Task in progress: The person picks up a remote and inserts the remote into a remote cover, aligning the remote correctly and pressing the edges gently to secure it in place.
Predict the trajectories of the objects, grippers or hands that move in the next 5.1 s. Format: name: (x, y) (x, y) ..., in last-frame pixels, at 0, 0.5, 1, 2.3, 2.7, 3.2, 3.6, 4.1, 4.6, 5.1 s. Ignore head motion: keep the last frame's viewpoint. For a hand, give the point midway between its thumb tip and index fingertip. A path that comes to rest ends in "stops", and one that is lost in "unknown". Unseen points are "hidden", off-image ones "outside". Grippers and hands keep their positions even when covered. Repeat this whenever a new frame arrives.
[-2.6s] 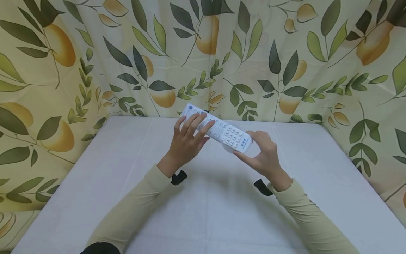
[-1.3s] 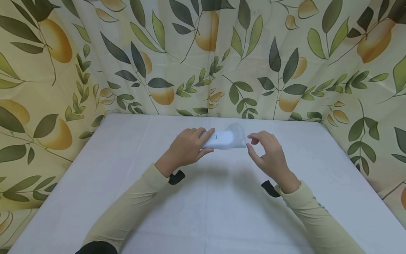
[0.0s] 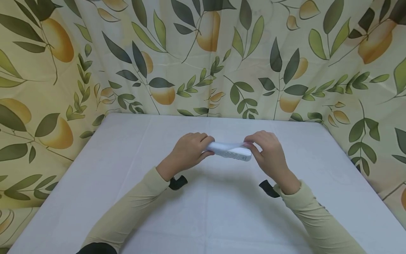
white remote control: (219, 149) (221, 152) (218, 156) (216, 164) (216, 162) (212, 159) (208, 151) (206, 151) (208, 150) (214, 151)
translucent remote cover: (219, 146) (221, 148) (220, 151) (218, 157) (218, 156) (215, 154) (210, 152) (208, 153) (209, 150) (215, 152)
left hand: (220, 149) (221, 149) (219, 151) (216, 156) (216, 155) (212, 153) (210, 148) (210, 149) (211, 147) (220, 151)
right hand: (252, 143) (256, 141) (252, 153) (245, 165) (248, 165) (245, 162) (245, 170) (244, 173) (244, 162) (253, 156)

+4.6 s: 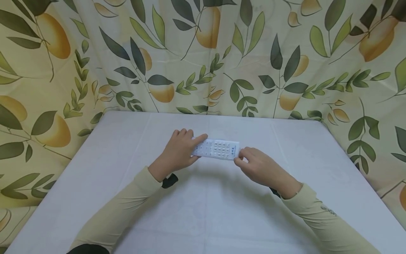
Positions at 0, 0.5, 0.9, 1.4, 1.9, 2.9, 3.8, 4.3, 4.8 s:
white remote control: (208, 148) (214, 150) (214, 149) (213, 150) (213, 147) (215, 153) (216, 150) (219, 140) (216, 135)
translucent remote cover: (209, 149) (215, 150) (215, 150) (214, 150) (215, 147) (216, 153) (216, 150) (219, 141) (215, 137)
left hand: (211, 146) (220, 150) (220, 151) (219, 151) (222, 149) (221, 152) (220, 149) (222, 141) (222, 144)
right hand: (244, 160) (253, 155) (259, 151) (256, 152) (255, 159) (242, 150) (239, 155) (244, 151) (242, 149)

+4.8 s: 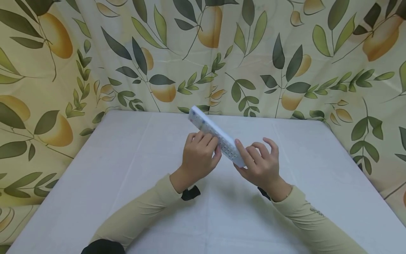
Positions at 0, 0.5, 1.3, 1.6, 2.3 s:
white remote control: (218, 135) (216, 139) (220, 148) (220, 146) (221, 131)
translucent remote cover: (217, 137) (216, 141) (220, 148) (220, 146) (221, 131)
left hand: (224, 144) (226, 148) (214, 140) (212, 138) (209, 132)
right hand: (243, 149) (244, 146) (248, 153) (249, 150) (247, 132)

